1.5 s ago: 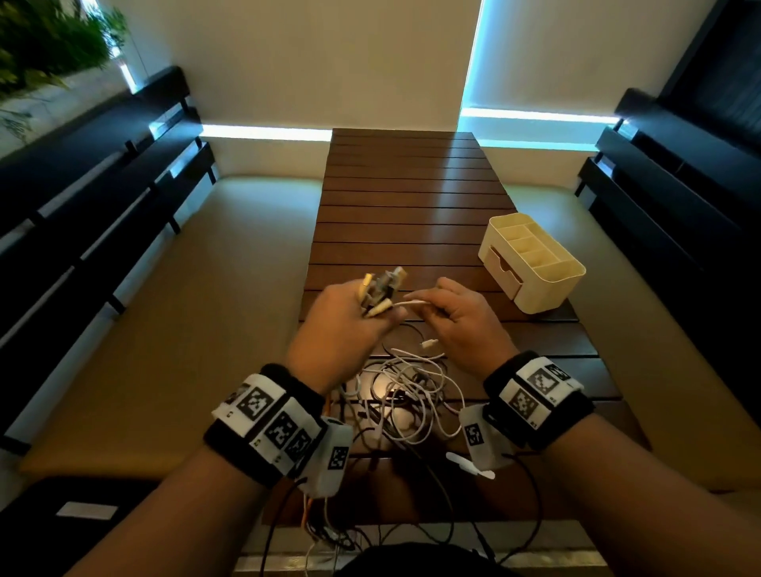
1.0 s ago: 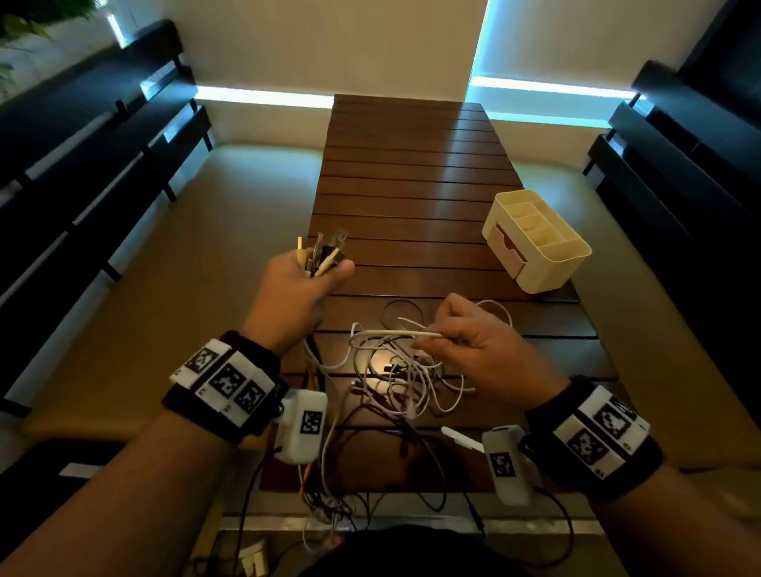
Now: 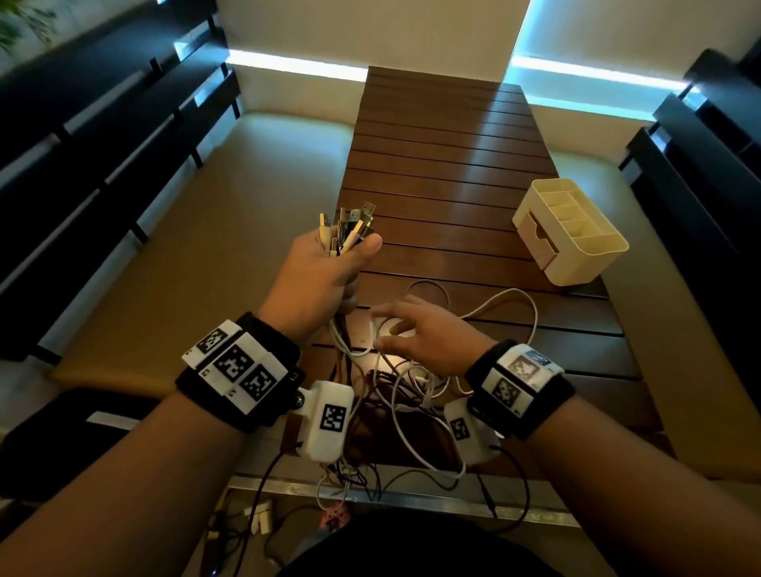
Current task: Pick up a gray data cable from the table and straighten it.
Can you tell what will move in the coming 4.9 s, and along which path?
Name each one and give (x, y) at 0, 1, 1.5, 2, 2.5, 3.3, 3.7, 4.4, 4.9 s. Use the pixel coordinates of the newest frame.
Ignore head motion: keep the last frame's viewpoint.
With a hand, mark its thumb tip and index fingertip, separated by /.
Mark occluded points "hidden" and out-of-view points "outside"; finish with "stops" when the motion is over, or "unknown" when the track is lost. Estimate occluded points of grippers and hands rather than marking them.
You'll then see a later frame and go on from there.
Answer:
bundle of assorted cables: (339, 264) (310, 262) (312, 259) (311, 257) (303, 247) (314, 250) (325, 247) stops
white data cable: (386, 375) (387, 390) (382, 381) (394, 373) (412, 300) (394, 294) (395, 291) (391, 292) (403, 303)
black USB cable: hidden hidden hidden hidden (421, 365) (421, 365) (408, 355) (420, 302) (497, 270)
white earphone cable: (476, 321) (476, 321) (476, 321) (476, 321) (472, 325) (459, 330) (476, 338) stops
left hand: (374, 239)/(372, 256) (344, 228)/(338, 231) (343, 227)/(339, 231) (340, 226)/(336, 229) (331, 214)/(326, 213) (343, 221)/(333, 223) (357, 219)/(344, 229) (356, 221)/(337, 235) (349, 217)/(338, 233)
right hand: (372, 343)/(366, 319) (393, 405)/(390, 376) (407, 382)/(389, 362) (400, 372)/(404, 374) (451, 285)/(454, 300) (477, 309)/(482, 306) (423, 364)/(416, 347) (451, 274)/(442, 267) (496, 259)/(488, 269)

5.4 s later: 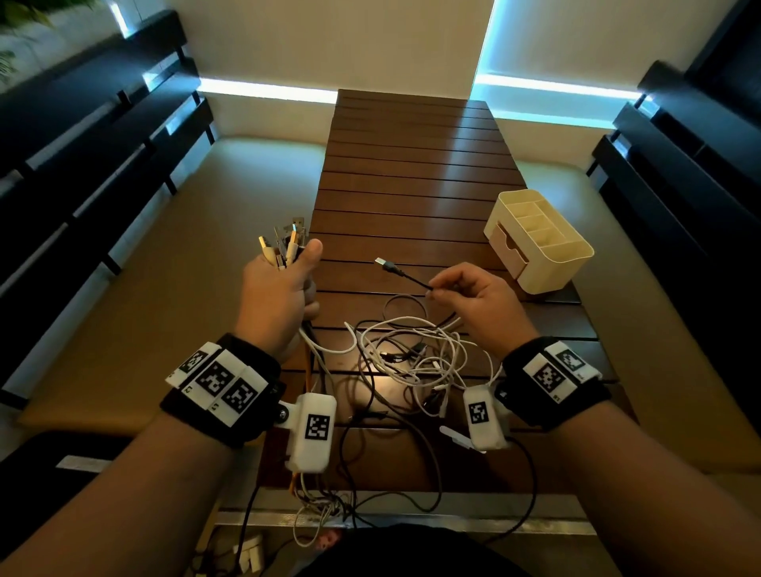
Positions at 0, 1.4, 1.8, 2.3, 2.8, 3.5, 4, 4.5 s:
bundle of assorted cables: (288, 276) (303, 260) (360, 287) (289, 277) (345, 288) (281, 259) (314, 264) (324, 279)
white data cable: (361, 331) (366, 331) (398, 347) (367, 330) (388, 335) (360, 312) (372, 338) (376, 341)
black USB cable: (430, 289) (424, 263) (415, 309) (404, 281) (369, 317) (343, 291) (390, 246) (403, 252)
left hand: (314, 244)/(301, 263) (317, 209)/(325, 243) (409, 282)/(393, 284) (330, 256)/(321, 262) (387, 277)/(379, 291) (320, 238)/(307, 252) (353, 251)/(341, 261) (363, 265)/(352, 275)
right hand: (434, 293)/(431, 286) (437, 248)/(432, 268) (393, 251)/(395, 259) (426, 280)/(421, 289) (381, 271)/(382, 272) (398, 299)/(402, 307) (394, 269)/(398, 275) (420, 256)/(418, 270)

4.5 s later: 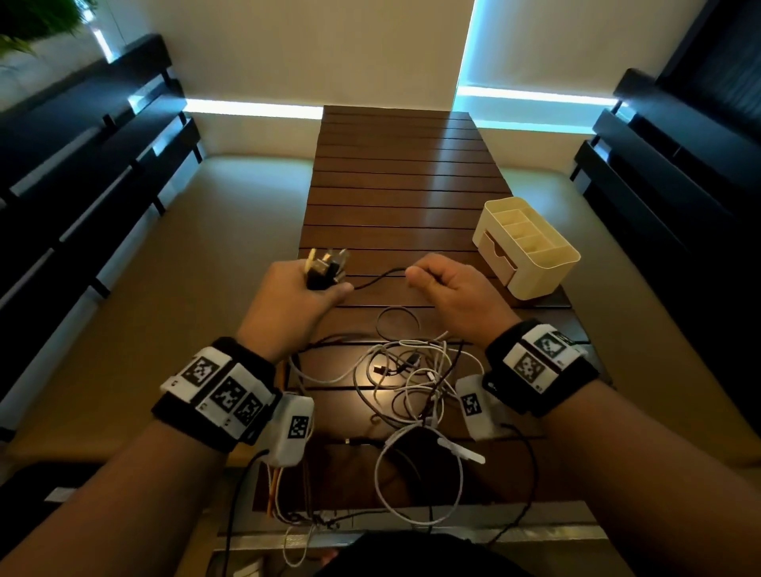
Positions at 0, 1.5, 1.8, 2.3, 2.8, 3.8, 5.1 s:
bundle of assorted cables: (314, 297) (325, 294) (277, 265) (274, 298) (318, 292) (308, 327) (301, 343)
white data cable: (369, 357) (363, 353) (342, 334) (321, 339) (355, 332) (345, 418) (353, 397)
black USB cable: (386, 274) (369, 298) (376, 249) (376, 262) (374, 306) (349, 405) (361, 393)
left hand: (352, 282)/(342, 292) (369, 280)/(361, 280) (327, 240)/(318, 254) (316, 283)/(309, 288) (362, 280)/(347, 291) (334, 290)/(343, 302) (323, 311)/(333, 317)
right hand: (408, 270)/(407, 285) (364, 295)/(359, 298) (395, 283)/(396, 287) (433, 273)/(428, 267) (402, 312)/(395, 310) (310, 465)/(330, 462) (398, 382)/(384, 343)

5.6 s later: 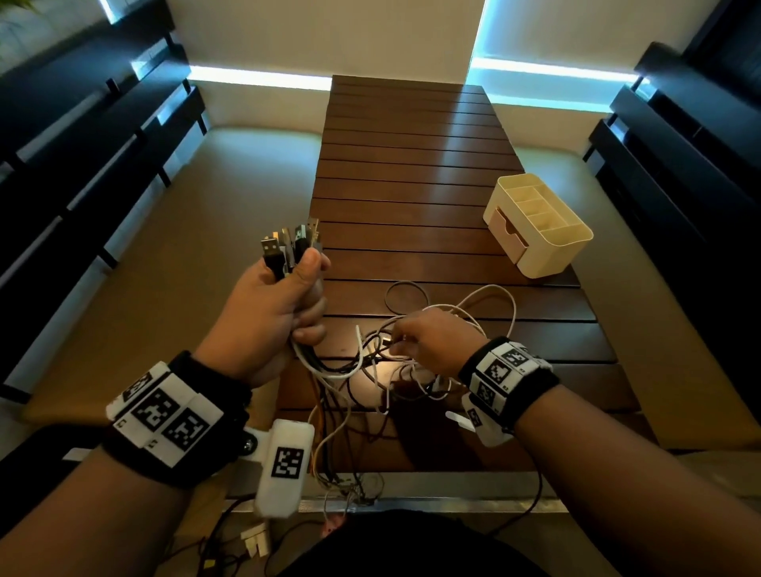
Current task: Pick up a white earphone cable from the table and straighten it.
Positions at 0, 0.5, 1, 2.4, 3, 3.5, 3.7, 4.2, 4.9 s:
bundle of assorted cables: (295, 288) (282, 286) (268, 277) (285, 273) (277, 295) (279, 289) (280, 285) (285, 284) (281, 269)
white data cable: (359, 351) (355, 315) (350, 311) (350, 320) (349, 399) (368, 362) (371, 355) (382, 330) (384, 298)
black USB cable: (375, 345) (381, 342) (426, 306) (367, 345) (338, 409) (365, 380) (375, 390) (359, 362) (369, 353)
white earphone cable: (458, 327) (458, 327) (458, 327) (458, 327) (458, 327) (458, 327) (458, 327) (465, 337) (486, 332)
left hand: (313, 253)/(324, 267) (299, 250)/(306, 267) (287, 241)/(293, 257) (302, 237)/(312, 255) (291, 253)/(305, 271) (292, 249)/(305, 266) (295, 246)/(308, 264) (299, 244)/(312, 261) (296, 229)/(307, 247)
right hand: (390, 345)/(391, 341) (459, 302)/(461, 311) (501, 271)/(504, 284) (411, 365)/(409, 338) (334, 419)/(331, 425) (422, 374)/(416, 351) (452, 383)/(445, 365) (474, 338)/(474, 346) (474, 288)/(471, 288)

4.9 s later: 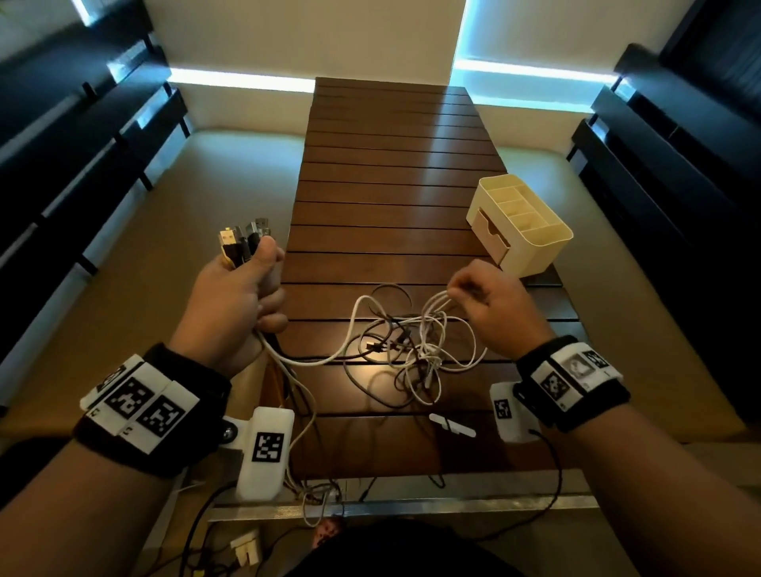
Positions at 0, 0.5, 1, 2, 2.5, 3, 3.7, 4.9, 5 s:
bundle of assorted cables: (252, 276) (244, 274) (247, 274) (250, 278) (255, 274) (285, 276) (301, 293) (341, 354) (352, 353)
white data cable: (359, 303) (356, 325) (359, 327) (348, 333) (354, 328) (364, 338) (375, 393) (364, 423) (376, 422)
black USB cable: (345, 359) (359, 372) (361, 374) (357, 376) (362, 371) (364, 377) (363, 397) hidden hidden
white earphone cable: (433, 343) (425, 354) (426, 364) (430, 364) (442, 351) stops
left hand: (267, 235)/(279, 253) (259, 232)/(272, 253) (261, 231)/(274, 253) (264, 236)/(277, 255) (270, 236)/(282, 254) (304, 238)/(312, 255) (321, 253)/(332, 271) (372, 333)/(362, 346) (385, 335)/(385, 339)
right hand: (452, 290)/(449, 290) (443, 339)/(443, 343) (439, 338)/(442, 340) (445, 339)/(444, 335) (510, 303)/(507, 310) (493, 302)/(487, 309) (381, 402)/(370, 333) (398, 331)/(380, 300) (390, 330)/(372, 297)

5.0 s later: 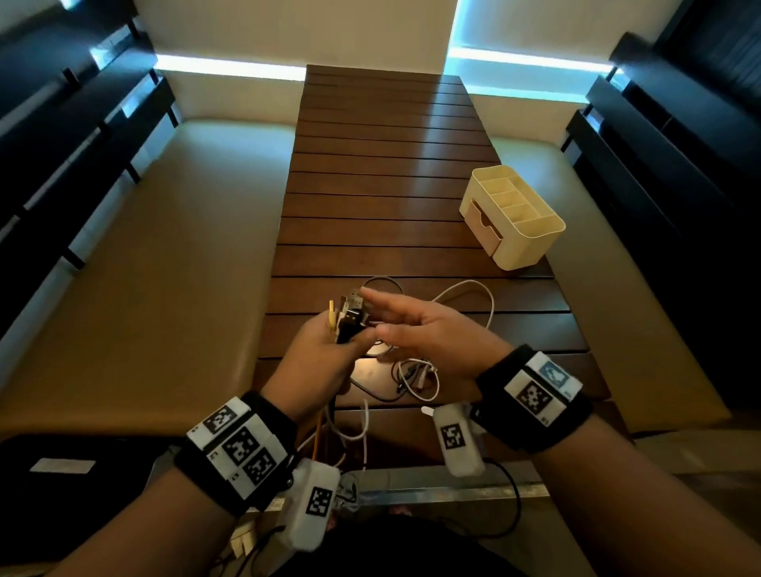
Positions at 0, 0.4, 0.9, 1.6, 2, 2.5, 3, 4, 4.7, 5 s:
bundle of assorted cables: (341, 347) (317, 336) (302, 336) (300, 328) (292, 326) (282, 325) (299, 314) (333, 280) (298, 249) (266, 246)
white data cable: (365, 416) (352, 413) (354, 413) (350, 409) (346, 405) (336, 405) (339, 400) (341, 362) (339, 360) (335, 354)
black USB cable: hidden (348, 440) (342, 439) (338, 433) (329, 429) (322, 426) hidden hidden (330, 324) (319, 318)
gray data cable: (378, 357) (378, 357) (378, 357) (378, 357) (370, 328) (356, 312) (358, 289) (342, 246) (374, 281) (385, 271)
white earphone cable: (428, 363) (436, 333) (438, 322) (463, 343) (457, 297) stops
left hand: (375, 329)/(374, 333) (337, 304)/(343, 325) (321, 298)/(321, 319) (319, 293)/(317, 309) (313, 290)/(312, 309) (303, 292)/(302, 307) (317, 282)/(316, 301) (340, 251)/(370, 256) (315, 222)/(322, 229) (267, 202)/(288, 216)
right hand: (380, 324)/(361, 290) (419, 390)/(409, 360) (458, 312)/(454, 320) (429, 318)/(445, 315) (373, 346)/(372, 333) (383, 301)/(387, 299) (422, 281)/(417, 267) (360, 259)/(355, 247) (372, 332)/(372, 341) (397, 280)/(393, 287)

